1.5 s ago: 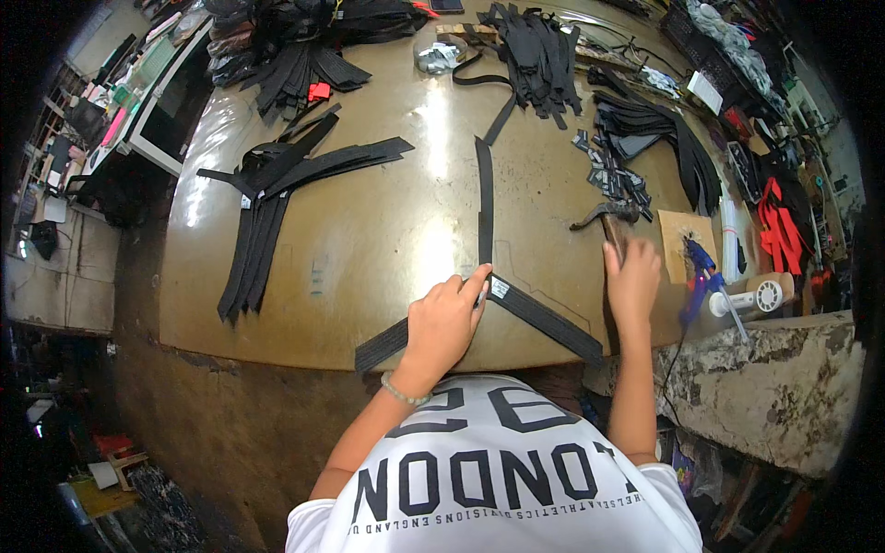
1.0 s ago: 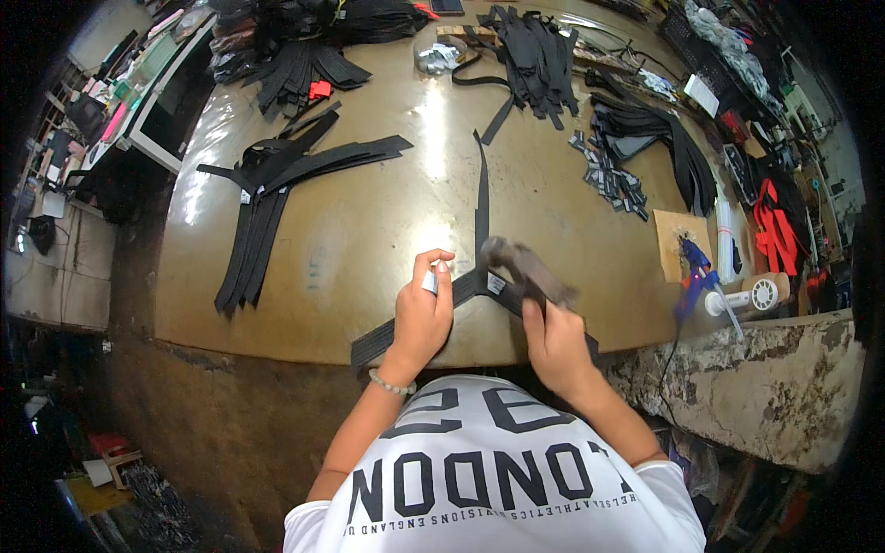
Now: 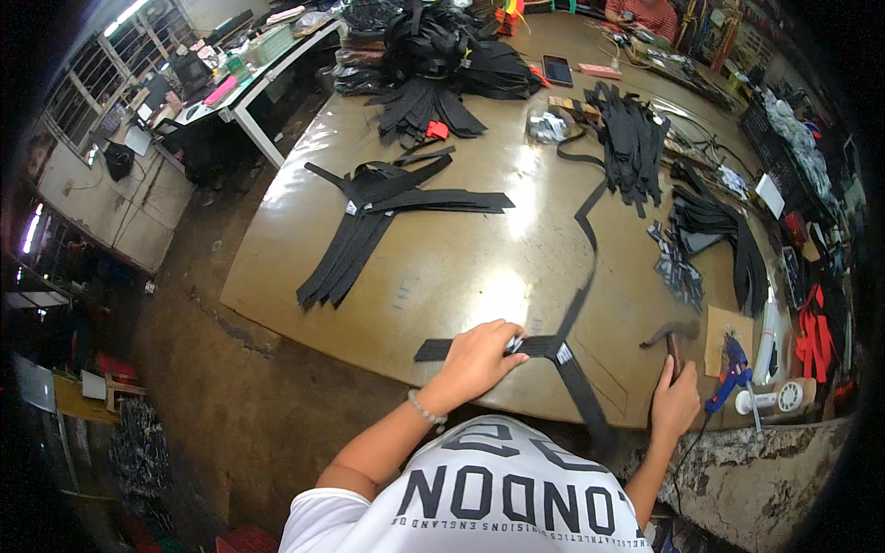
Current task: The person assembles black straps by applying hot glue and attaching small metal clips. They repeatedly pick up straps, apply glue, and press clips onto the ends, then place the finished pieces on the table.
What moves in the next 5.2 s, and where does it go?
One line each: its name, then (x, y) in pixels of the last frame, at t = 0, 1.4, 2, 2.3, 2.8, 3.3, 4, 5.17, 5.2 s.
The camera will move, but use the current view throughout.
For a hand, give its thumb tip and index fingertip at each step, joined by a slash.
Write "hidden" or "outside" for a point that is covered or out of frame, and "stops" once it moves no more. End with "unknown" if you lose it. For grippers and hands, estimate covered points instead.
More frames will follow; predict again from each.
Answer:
Y-shaped black strap assembly: (552, 347) (372, 196) stops
bundle of small white labels: (513, 343) (555, 286) (552, 270) (554, 291) (551, 291) (561, 283) (534, 278) stops
left hand: (528, 355)/(517, 342) (536, 232)/(564, 239) (544, 234)/(563, 262) (561, 258)/(575, 282) (552, 252)/(569, 290) (559, 255)/(568, 291) (539, 236)/(557, 258) (529, 234)/(538, 257) (524, 230)/(535, 253)
right hand: (673, 360)/(683, 370) (572, 302)/(560, 296) (564, 264)/(561, 245) (567, 282)/(567, 260) (567, 290)/(571, 273) (582, 274)/(581, 259) (614, 255)/(610, 244) (540, 283)/(546, 272) (538, 284)/(543, 272)

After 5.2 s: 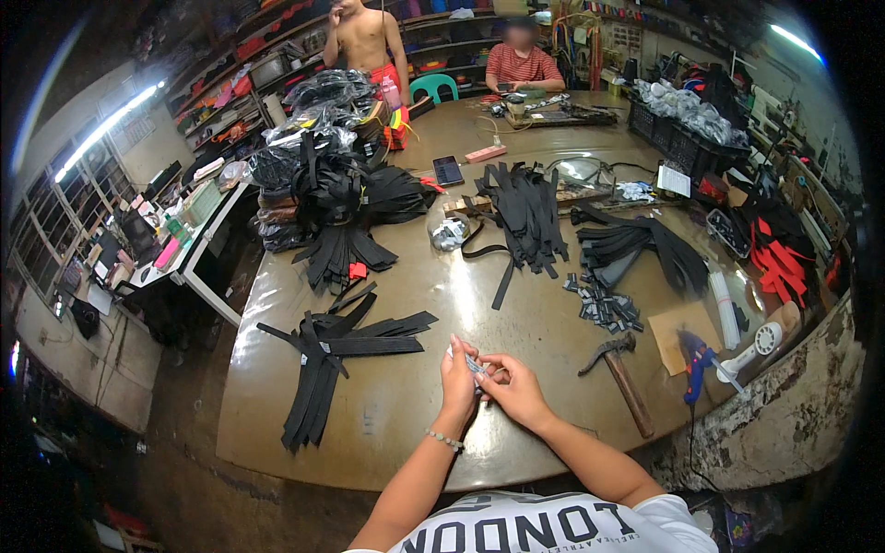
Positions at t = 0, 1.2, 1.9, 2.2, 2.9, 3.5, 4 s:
bundle of small white labels: (476, 369) (469, 370) (499, 329) (477, 351) (477, 368) (482, 305) (465, 323)
narrow black strap: (494, 249) (494, 249) (494, 249) (494, 249) (494, 249) (503, 251) (483, 272)
left hand: (449, 336)/(467, 350) (441, 338)/(466, 346) (433, 337)/(477, 326) (466, 338)/(487, 325) (455, 337)/(474, 330) (494, 303)/(477, 302) (470, 325)/(455, 327)
right hand: (477, 376)/(479, 363) (471, 374)/(467, 372) (505, 339)/(499, 336) (486, 363)/(482, 353) (482, 368)/(478, 366) outside outside

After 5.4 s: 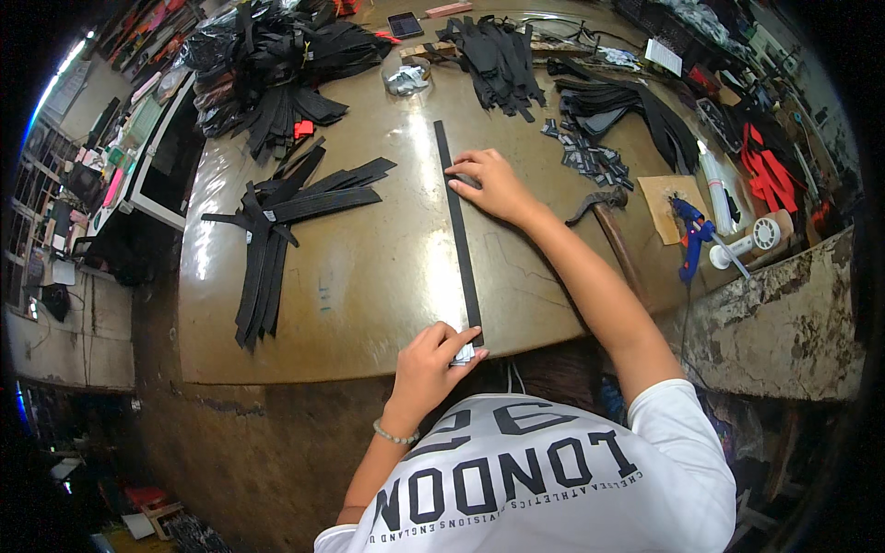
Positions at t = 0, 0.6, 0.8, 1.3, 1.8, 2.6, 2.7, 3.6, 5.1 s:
blue hot glue gun: (693, 227) (693, 227) (693, 227) (536, 240) (515, 233) (691, 218) (688, 211) stops
bundle of small white labels: (463, 354) (471, 367) (476, 370) (473, 367) (472, 366) (468, 373) (466, 374) (475, 368) (476, 369)
wide V-shaped black strap: hidden hidden hidden hidden hidden hidden hidden (611, 18) (470, 255)
left hand: (480, 354)/(476, 332) (488, 360)/(487, 347) stops
right hand: (453, 183)/(450, 173) (558, 208)/(571, 186) (699, 247)/(723, 256) (539, 262)/(549, 220) (511, 251)/(525, 215) (692, 252)/(699, 284) (690, 208)/(690, 226) (624, 31)/(623, 20) (490, 270)/(474, 253)

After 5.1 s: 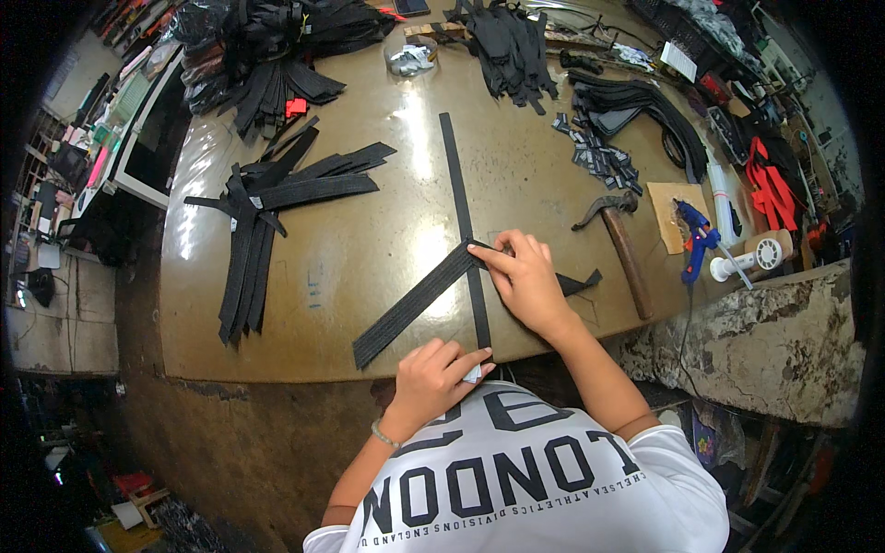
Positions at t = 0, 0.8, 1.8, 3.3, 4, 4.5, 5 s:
blue hot glue gun: (697, 229) (698, 234) (517, 218) (701, 232) stops
bundle of small white labels: (473, 372) (460, 292) (455, 286) (455, 286) (466, 322) (455, 331) (443, 332)
narrow black strap: (463, 225) (463, 229) (466, 230) (469, 234) (474, 259) (471, 266) (470, 265)
wide V-shaped black strap: (470, 252) (472, 256) (471, 252) (473, 256) (481, 286) stops
small black folded tag: hidden hidden hidden (578, 141) (537, 276) (495, 289) (497, 278)
left hand: (487, 367)/(485, 354) (453, 298)/(475, 260) (462, 287)/(457, 257) (461, 289)/(459, 260) (464, 325)/(465, 290) (464, 318)/(463, 300) (463, 319)/(458, 300)
right hand: (491, 269)/(475, 250) (684, 269)/(699, 283) (513, 233)/(532, 203) (575, 153)/(580, 154) (547, 276)/(545, 262) (499, 295)/(499, 284) (508, 283)/(509, 277)

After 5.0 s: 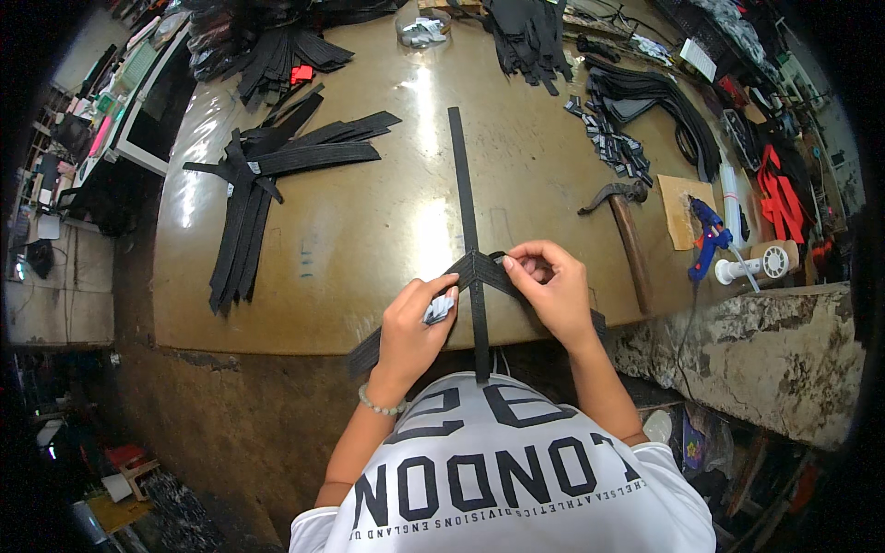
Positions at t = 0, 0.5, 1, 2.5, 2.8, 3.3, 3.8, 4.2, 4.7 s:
claw hammer with wooden handle: (629, 242) (629, 242) (629, 242) (629, 242) (629, 242) (629, 242) (624, 216) (528, 250) (614, 233)
bundle of small white labels: (438, 310) (437, 371) (448, 301) (458, 282) (456, 283) (455, 283) (463, 281) (434, 294) (448, 299)
narrow black strap: (470, 242) (468, 244) (467, 243) (465, 219) (464, 218) (464, 217) (464, 211) (463, 209) (467, 222)
small black folded tag: (498, 257) (485, 269) stops
left hand: (459, 298)/(456, 277) (455, 359)/(458, 342) (458, 303)/(457, 290) (472, 280)/(472, 248) (471, 281)/(470, 247) (470, 281)/(470, 248) (471, 281)/(470, 244) (435, 297)/(437, 271) (462, 302)/(447, 277)
right hand: (508, 263)/(510, 258) (487, 269)/(491, 262) (482, 268)/(489, 260) (510, 292)/(490, 272) (510, 294)/(492, 272) (511, 294)/(494, 271) (620, 229)/(637, 220) (513, 293)/(534, 293) (613, 253)/(625, 237)

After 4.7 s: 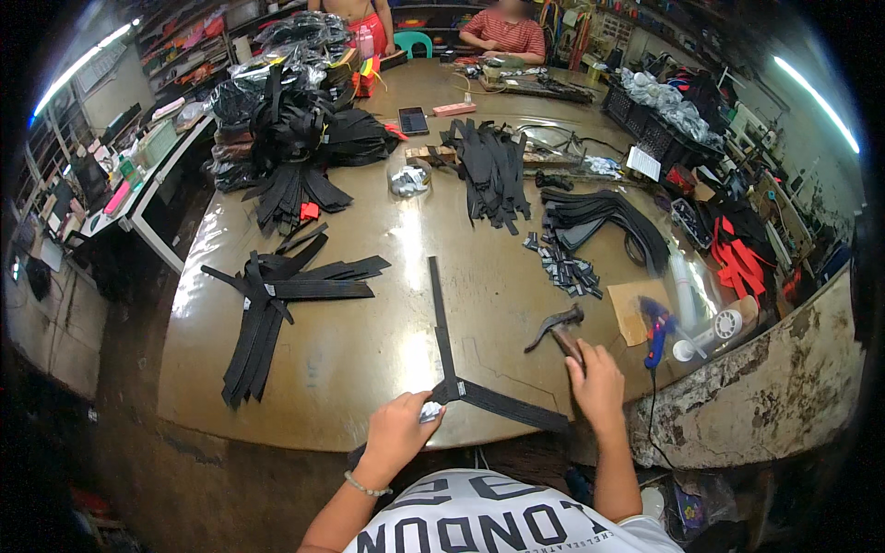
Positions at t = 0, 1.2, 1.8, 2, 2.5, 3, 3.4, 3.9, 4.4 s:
blue hot glue gun: (655, 322) (655, 322) (655, 322) (655, 322) (655, 322) (660, 322) (536, 338) (503, 374) (557, 359)
bundle of small white labels: (430, 411) (430, 388) (440, 393) (440, 396) (448, 395) (429, 403) (438, 404) stops
narrow black strap: (444, 348) (448, 360) (450, 370) (450, 372) (451, 378) (456, 386) stops
left hand: (442, 413)/(429, 393) (442, 390)/(435, 381) (442, 397)/(442, 376) (441, 399)/(450, 373) (446, 400)/(454, 382) (441, 398)/(438, 385) (441, 409)/(443, 389) stops
right hand: (570, 360)/(580, 345) (462, 384)/(449, 358) (461, 401)/(451, 381) (462, 409)/(452, 391) (467, 438)/(454, 430) (657, 335)/(671, 331) (545, 355)/(549, 334) (505, 387)/(523, 363) (570, 368)/(569, 360)

